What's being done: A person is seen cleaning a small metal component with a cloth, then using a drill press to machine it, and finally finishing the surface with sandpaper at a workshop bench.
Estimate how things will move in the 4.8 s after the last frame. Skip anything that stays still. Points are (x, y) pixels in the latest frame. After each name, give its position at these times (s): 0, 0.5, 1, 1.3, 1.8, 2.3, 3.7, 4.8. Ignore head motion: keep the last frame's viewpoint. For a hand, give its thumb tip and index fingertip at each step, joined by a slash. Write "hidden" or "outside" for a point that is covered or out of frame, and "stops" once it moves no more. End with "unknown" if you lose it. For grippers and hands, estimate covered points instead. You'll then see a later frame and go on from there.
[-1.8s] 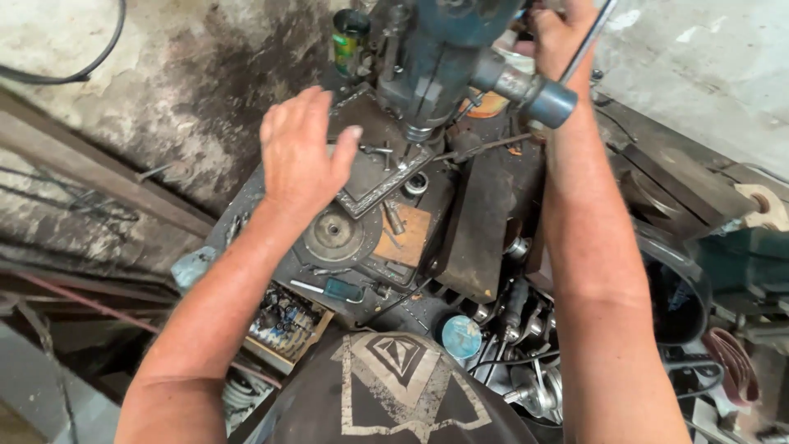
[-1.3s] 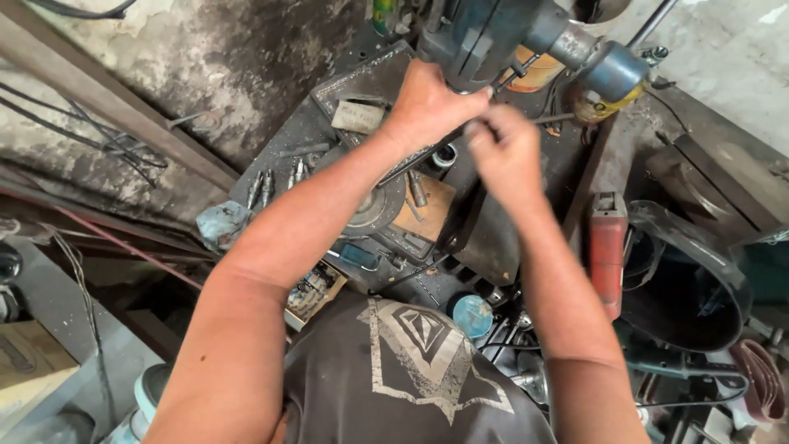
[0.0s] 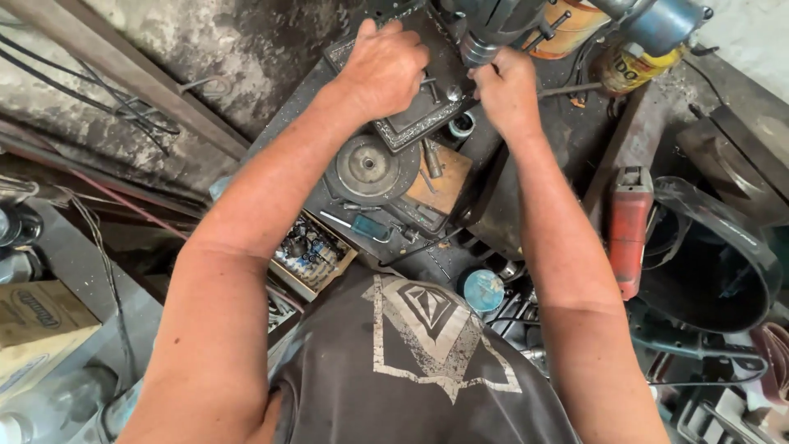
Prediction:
bundle of red sanding belts: (773, 360) (773, 360) (773, 360) (773, 360) (773, 360) (773, 360) (755, 343) (595, 197)
left hand: (409, 73)/(408, 77) (418, 65)/(433, 61) (423, 82)/(427, 62) (419, 107)/(411, 105) (409, 251)/(409, 250) (398, 310)/(395, 309) (556, 314)/(582, 264) (577, 183)/(576, 156)
right hand: (482, 69)/(472, 79) (476, 54)/(473, 75) (504, 123)/(488, 137) (461, 275)/(468, 288) (481, 313)/(474, 307) (464, 353)/(467, 349) outside/(776, 391) (623, 205)/(628, 198)

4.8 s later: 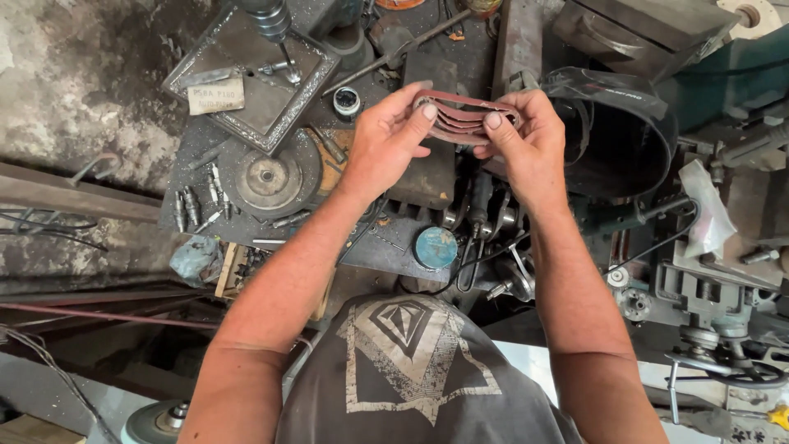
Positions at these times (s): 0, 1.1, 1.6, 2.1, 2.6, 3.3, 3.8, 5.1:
bundle of red sanding belts: (466, 118) (447, 128) (444, 147) (432, 172) (428, 176) (406, 173) (405, 198) (463, 102)
left hand: (434, 112)/(429, 87) (422, 115)/(427, 110) (446, 141)/(441, 118) (445, 159)/(446, 149) (440, 162)/(443, 156) (419, 158)/(419, 159) (402, 171)/(407, 175) (339, 201)/(347, 184)
right hand: (492, 114)/(498, 105) (466, 109)/(467, 102) (447, 140)/(451, 117) (451, 161)/(449, 137) (446, 157)/(438, 130) (417, 169)/(430, 166) (417, 178)/(425, 189) (362, 174)/(348, 172)

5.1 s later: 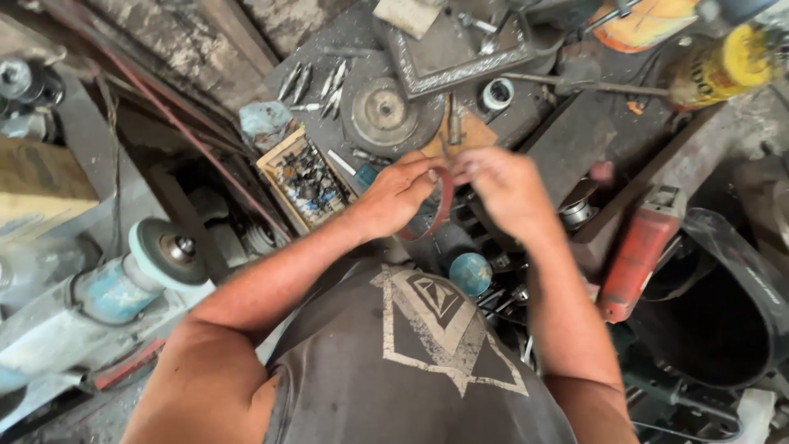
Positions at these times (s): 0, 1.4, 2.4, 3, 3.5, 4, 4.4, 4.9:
single red sanding belt: (432, 205) (434, 111) (467, 89) (467, 81) (466, 82) (466, 81) (467, 81) (470, 103)
left hand: (434, 176)/(451, 167) (430, 76)/(447, 77) (471, 62)/(475, 70) (468, 59)/(473, 67) (468, 56)/(472, 66) (467, 55)/(472, 66) (468, 56)/(474, 67) (472, 66)/(476, 76)
right hand: (470, 168)/(460, 157) (532, 12)/(533, 14) (477, 54)/(473, 98) (475, 43)/(471, 89) (478, 43)/(475, 91) (476, 44)/(474, 91) (476, 43)/(474, 90) (479, 81)/(474, 115)

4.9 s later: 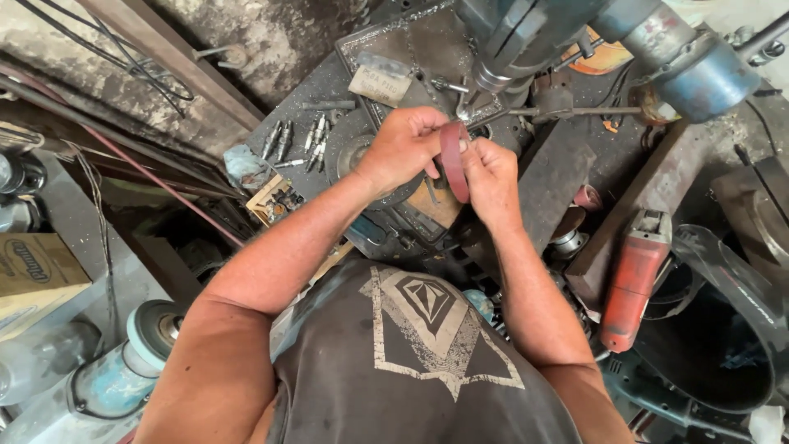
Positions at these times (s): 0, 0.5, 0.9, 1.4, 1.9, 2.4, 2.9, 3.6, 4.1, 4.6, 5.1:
single red sanding belt: (455, 162) (451, 144) (450, 141) (449, 137) stops
right hand: (461, 139)/(461, 171) (457, 125)/(456, 158) (457, 123)/(457, 160) (457, 120)/(459, 159) (456, 120)/(458, 160) (455, 119)/(456, 159) (458, 119)/(460, 157) (460, 124)/(456, 153) (463, 123)/(461, 153) (464, 123)/(465, 156) (464, 123)/(465, 158)

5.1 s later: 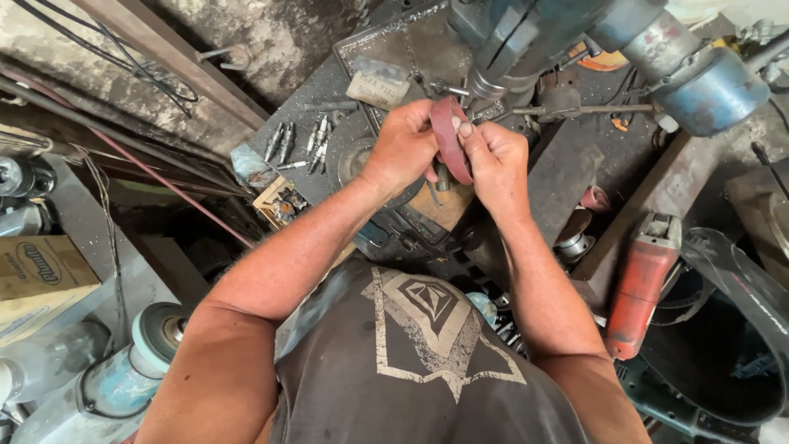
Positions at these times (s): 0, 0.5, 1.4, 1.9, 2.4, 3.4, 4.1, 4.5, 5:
single red sanding belt: (450, 141) (447, 138) (431, 122) (431, 131) (424, 88) stops
grey sandpaper piece: hidden hidden hidden hidden hidden (475, 138) (463, 142) stops
left hand: (461, 121)/(461, 127) (457, 124)/(456, 130) (412, 104)/(400, 101) (435, 86)/(400, 83) (416, 126)/(395, 130) (459, 136)/(457, 139) (454, 127)/(458, 132) (455, 126)/(460, 132) (452, 128)/(452, 136)

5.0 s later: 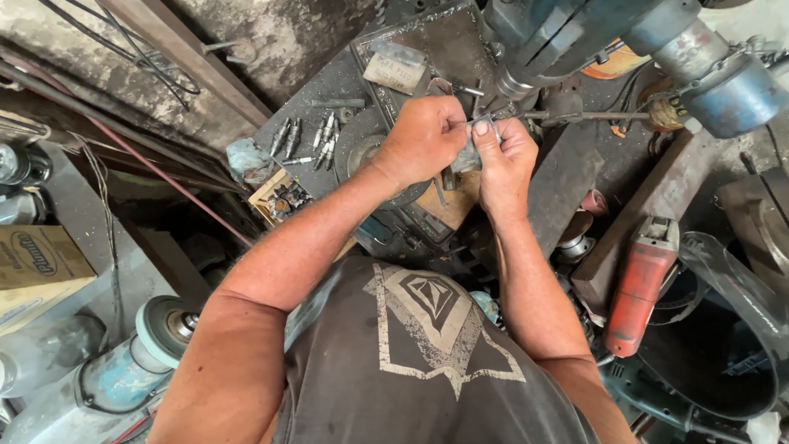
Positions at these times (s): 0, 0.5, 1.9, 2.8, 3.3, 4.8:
right hand: (483, 120)/(484, 138) (488, 129)/(479, 140) (491, 116)/(485, 140) (492, 118)/(485, 141) (481, 136)/(478, 130) (486, 132)/(482, 124)

